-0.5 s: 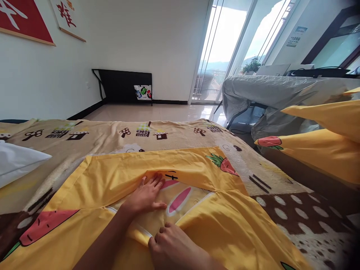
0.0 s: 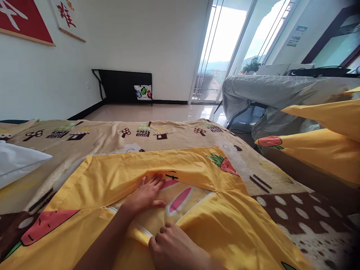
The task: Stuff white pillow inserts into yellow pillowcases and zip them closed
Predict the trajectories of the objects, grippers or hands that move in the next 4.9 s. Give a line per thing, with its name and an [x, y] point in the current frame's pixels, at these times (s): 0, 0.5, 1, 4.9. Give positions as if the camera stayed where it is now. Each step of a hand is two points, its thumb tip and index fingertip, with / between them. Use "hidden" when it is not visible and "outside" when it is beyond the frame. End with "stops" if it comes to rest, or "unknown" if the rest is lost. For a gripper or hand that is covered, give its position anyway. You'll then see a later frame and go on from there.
yellow carrot-print pillowcase: [167, 206] [167, 206] [175, 211] hidden
left hand: [164, 203]/[166, 180] [163, 192]/[167, 182] [167, 191]/[167, 178] [167, 219]/[173, 202]
right hand: [153, 254]/[157, 250] [152, 253]/[156, 251] [148, 259]/[152, 256] unknown

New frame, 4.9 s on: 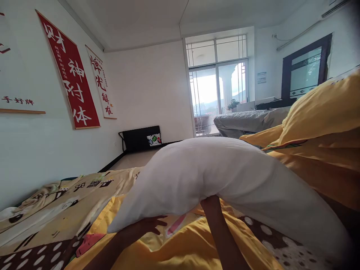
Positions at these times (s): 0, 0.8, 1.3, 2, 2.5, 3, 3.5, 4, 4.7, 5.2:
yellow carrot-print pillowcase: [172, 240] [91, 217] stops
white pillow insert: hidden [220, 174] [194, 189] [189, 197] [193, 193] [194, 195] [192, 197] stops
left hand: [155, 216]/[161, 210] [142, 202]/[145, 200] [144, 210]/[147, 202] [140, 219]/[145, 211] [149, 240]/[156, 247] [139, 247]/[153, 230] [145, 233]/[149, 227] [136, 235]/[133, 235] [127, 247]/[124, 252] [137, 227]/[132, 234]

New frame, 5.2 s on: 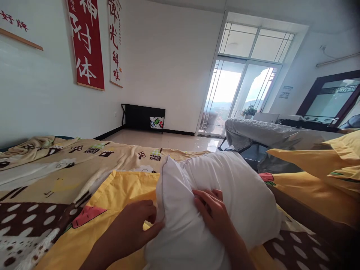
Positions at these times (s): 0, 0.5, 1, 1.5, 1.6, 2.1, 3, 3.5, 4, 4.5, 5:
white pillow insert: [214, 201] [213, 202] [214, 202] [212, 200] [208, 200] [200, 197] [198, 199] [203, 199] [204, 200] [203, 201] [202, 202]
left hand: [160, 222]/[152, 227] [160, 225]/[157, 226] [152, 224]/[150, 221] [153, 203]/[155, 198] [152, 199]/[155, 189] [136, 195]/[136, 188] [152, 190]/[152, 183] [147, 198]/[149, 190] [156, 210]/[156, 202] [154, 189]/[159, 188] [163, 195]/[165, 199]
right hand: [196, 199]/[191, 192] [195, 199]/[192, 194] [196, 199]/[192, 194] [198, 202]/[192, 195] [193, 214]/[187, 204] [155, 237]/[151, 226] [186, 246]/[176, 246] [177, 202]/[178, 208] [171, 191]/[171, 188] [164, 200]/[168, 201] unknown

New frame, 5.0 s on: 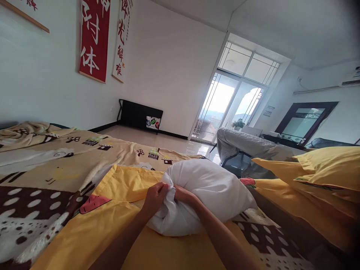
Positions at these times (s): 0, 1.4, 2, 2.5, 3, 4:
white pillow insert: [202, 195] [199, 188] [196, 190] [194, 189] [202, 188] [200, 190]
left hand: [170, 187]/[169, 191] [162, 181]/[161, 180] [154, 177]/[154, 179] unknown

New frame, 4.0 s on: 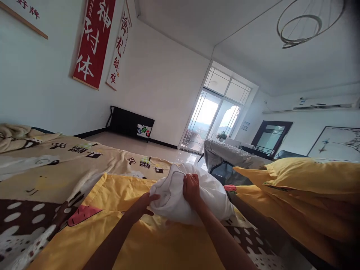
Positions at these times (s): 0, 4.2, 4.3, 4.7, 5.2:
yellow carrot-print pillowcase: [155, 234] [155, 234] [144, 223] [141, 231] [141, 229]
white pillow insert: [191, 195] [208, 202] stops
left hand: [159, 196]/[161, 196] [160, 240]/[168, 235] [140, 214]/[142, 219] [138, 208]/[143, 209] [135, 204]/[136, 208]
right hand: [185, 176]/[183, 183] [164, 181]/[165, 185] [163, 184]/[164, 187] [161, 186]/[162, 189] [161, 187]/[162, 191]

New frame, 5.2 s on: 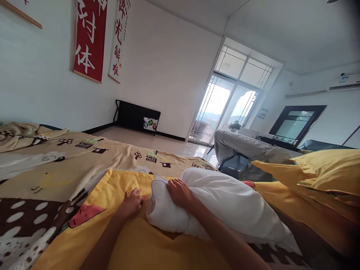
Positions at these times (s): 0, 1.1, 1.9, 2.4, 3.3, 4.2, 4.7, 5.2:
yellow carrot-print pillowcase: [145, 234] [145, 238] [138, 246] [142, 250] [145, 243] [135, 225] [141, 257] [140, 256]
white pillow insert: [220, 204] [220, 205] [214, 209] [212, 200] [216, 200] [217, 204] [218, 209] [221, 209]
left hand: [139, 203]/[142, 206] [141, 201]/[148, 200] [143, 193]/[151, 191] [142, 190]/[148, 187] unknown
right hand: [167, 186]/[168, 189] [167, 190]/[166, 190] [158, 202]/[156, 203] [150, 199]/[150, 201] [155, 189]/[154, 190] [156, 191]/[154, 190] [171, 223]/[155, 218] [176, 231]/[163, 211]

